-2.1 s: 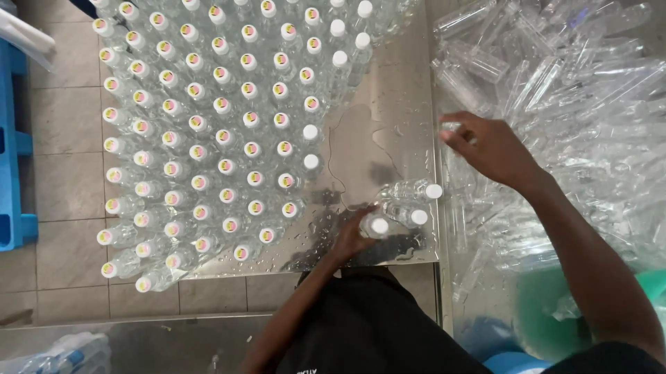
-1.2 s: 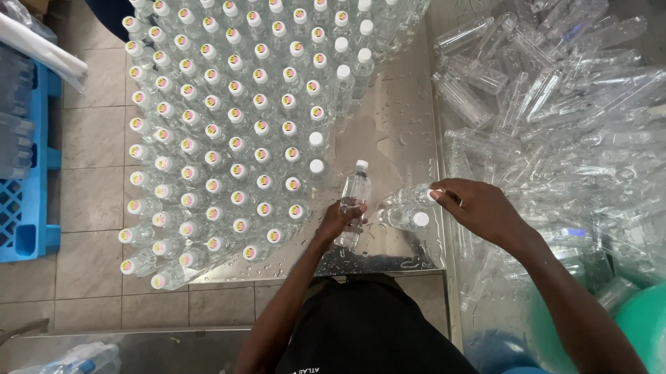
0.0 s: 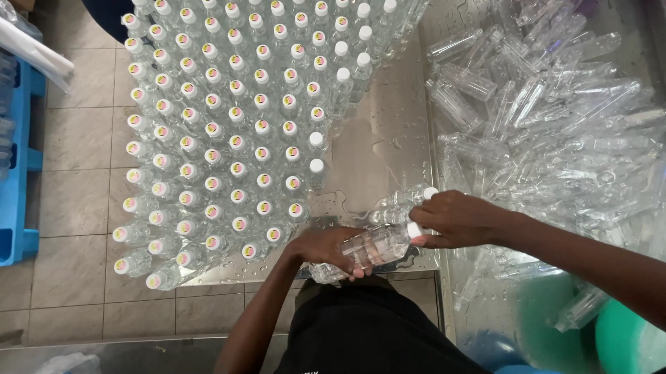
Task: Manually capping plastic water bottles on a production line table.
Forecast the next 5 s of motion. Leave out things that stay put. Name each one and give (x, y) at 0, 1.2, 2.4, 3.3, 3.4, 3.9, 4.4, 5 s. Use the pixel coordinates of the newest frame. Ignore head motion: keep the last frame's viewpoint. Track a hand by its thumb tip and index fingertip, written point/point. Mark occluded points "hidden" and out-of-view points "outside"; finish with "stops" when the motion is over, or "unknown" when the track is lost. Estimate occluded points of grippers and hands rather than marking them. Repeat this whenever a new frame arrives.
clear water bottle with white cap: (366, 251) (382, 194) (332, 108) stops
clear water bottle with white cap: (389, 220) (389, 220) (381, 214) (362, 212) (367, 222) (378, 229) (369, 247) (347, 265)
left hand: (356, 265)/(371, 244) (371, 225)/(359, 192) (390, 229)/(381, 204) (375, 221)/(370, 211) (378, 238)/(376, 217) (377, 258)/(370, 225) (365, 275)/(358, 239) (362, 295)/(354, 250)
right hand: (414, 241)/(424, 223) (390, 171)/(417, 181) (487, 196)/(477, 196) (414, 200)/(408, 185) (405, 197)/(398, 179) (408, 206)/(426, 221) (398, 228)/(416, 245) (391, 226)/(404, 249)

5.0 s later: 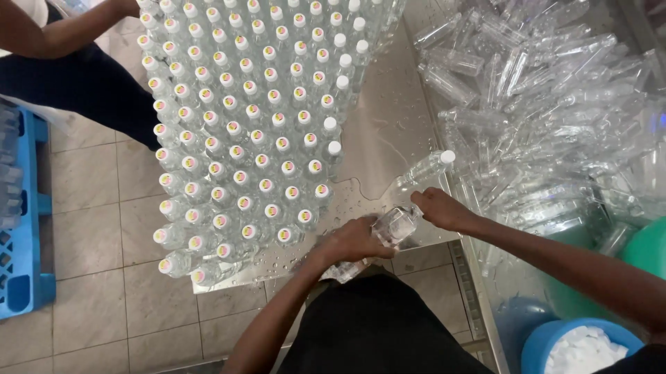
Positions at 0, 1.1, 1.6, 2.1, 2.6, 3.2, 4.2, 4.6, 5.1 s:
clear water bottle with white cap: (377, 239) (362, 91) stops
clear water bottle with white cap: (423, 173) (433, 174) (397, 188) (364, 220) (315, 220) (317, 209) (394, 153) (362, 124) (286, 111)
left hand: (400, 257)/(381, 223) (443, 188)/(433, 160) (409, 186)/(404, 188) (375, 227)/(366, 214) (308, 255)/(311, 215) (319, 226)/(333, 222) (389, 160)/(406, 137) (325, 142)/(332, 94) (101, 175)/(116, 145)
right hand: (412, 197)/(428, 217) (378, 84)/(380, 74) (490, 174)/(481, 174) (401, 195)/(402, 183) (353, 190)/(373, 219) (379, 184)/(386, 185) (430, 152)/(426, 169) (368, 105)/(378, 106) (313, 166)/(303, 165)

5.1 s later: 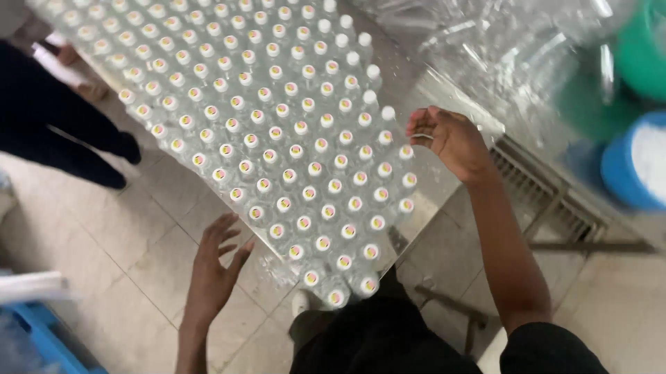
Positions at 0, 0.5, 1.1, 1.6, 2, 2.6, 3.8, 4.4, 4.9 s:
left hand: (250, 246)/(237, 215) outside/(325, 358) outside outside outside outside outside outside outside
right hand: (430, 109)/(411, 120) outside outside outside outside outside outside outside outside

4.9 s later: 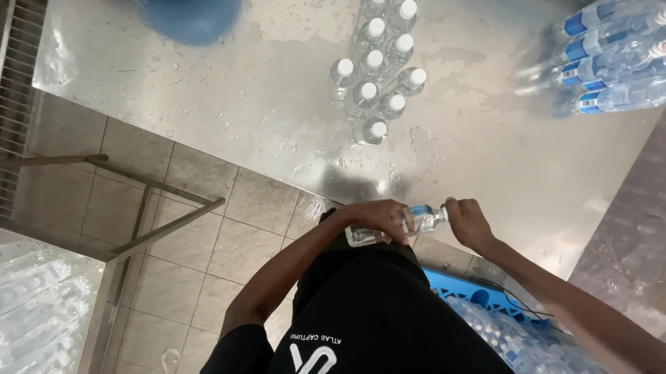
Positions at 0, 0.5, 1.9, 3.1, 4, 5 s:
clear water bottle with white cap: (398, 224) (449, 204) (512, 173) (550, 188) stops
clear water bottle with white cap: (373, 131) (373, 131) (443, 197) (462, 239) (471, 259) (491, 211)
left hand: (406, 243)/(414, 226) (447, 216)/(458, 188) (454, 198)/(453, 193) (458, 259)/(452, 230) (452, 266)/(455, 275) (458, 212)/(493, 198)
right hand: (447, 203)/(455, 225) (479, 199)/(476, 204) (507, 183)/(547, 164) (499, 226)/(501, 257) (507, 274)/(506, 257) (525, 225)/(524, 232)

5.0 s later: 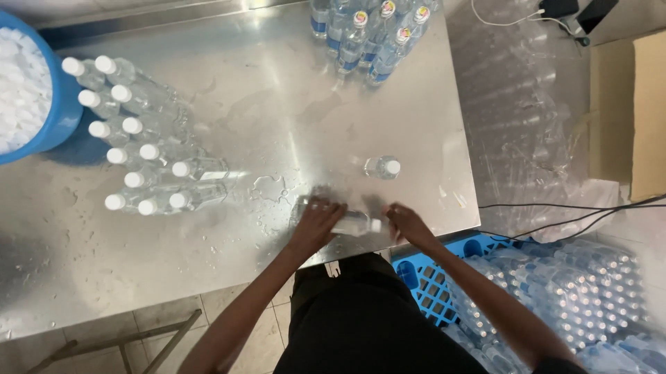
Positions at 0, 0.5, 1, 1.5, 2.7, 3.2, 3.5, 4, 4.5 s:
clear water bottle with white cap: (381, 167) (403, 137) (440, 53) (431, 50) stops
clear water bottle with white cap: (343, 221) (362, 131) (410, 78) (401, 81) stops
clear water bottle with white cap: (198, 196) (198, 196) (198, 196) (198, 196) (310, 223) (317, 244) (331, 244) (348, 247) (372, 258)
left hand: (332, 231)/(345, 205) (379, 144)/(360, 116) (423, 88)/(389, 74) (264, 191)/(227, 213) (316, 220)/(322, 210) (328, 257)/(333, 237) (338, 267)/(341, 237) (357, 265)/(363, 235) (373, 270)/(393, 262)
right hand: (381, 213)/(389, 216) (388, 148)/(409, 124) (420, 78)/(442, 54) (379, 178)/(386, 160) (375, 215)/(366, 210) (346, 211)/(339, 197) (362, 215)/(388, 227) (391, 225)/(403, 229) (427, 257)/(427, 231)

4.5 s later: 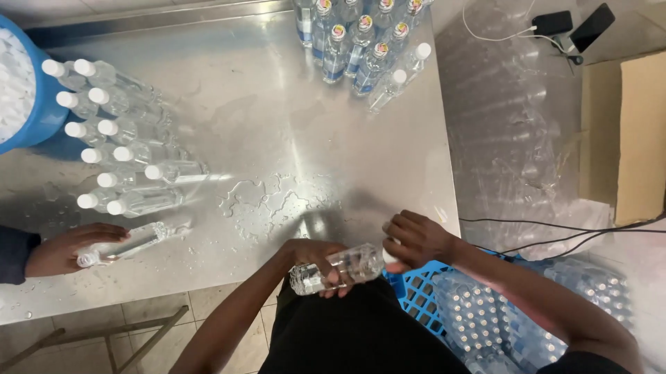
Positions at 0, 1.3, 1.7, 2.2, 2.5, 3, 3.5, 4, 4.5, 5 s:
clear water bottle with white cap: (339, 269) (411, 94) stops
clear water bottle with white cap: (177, 171) (177, 171) (184, 169) (258, 215) (266, 221) (269, 228) (299, 249) (313, 272) (336, 232) (356, 178)
left hand: (339, 281)/(361, 274) (223, 203)/(192, 205) (198, 164)/(171, 168) (258, 209)/(268, 203) (269, 218)/(279, 209) (278, 237)/(286, 219) (302, 268)/(312, 244) (312, 282)/(334, 284) (339, 223)/(344, 221) (350, 200)/(327, 164)
right hand: (386, 273)/(391, 246) (416, 77)/(421, 79) (424, 121)/(440, 102) (359, 251)/(365, 234) (337, 235)/(340, 222) (290, 205)/(288, 185) (333, 214)/(348, 226) (356, 251)/(353, 242) (372, 232)/(387, 248) (370, 167)/(373, 157)

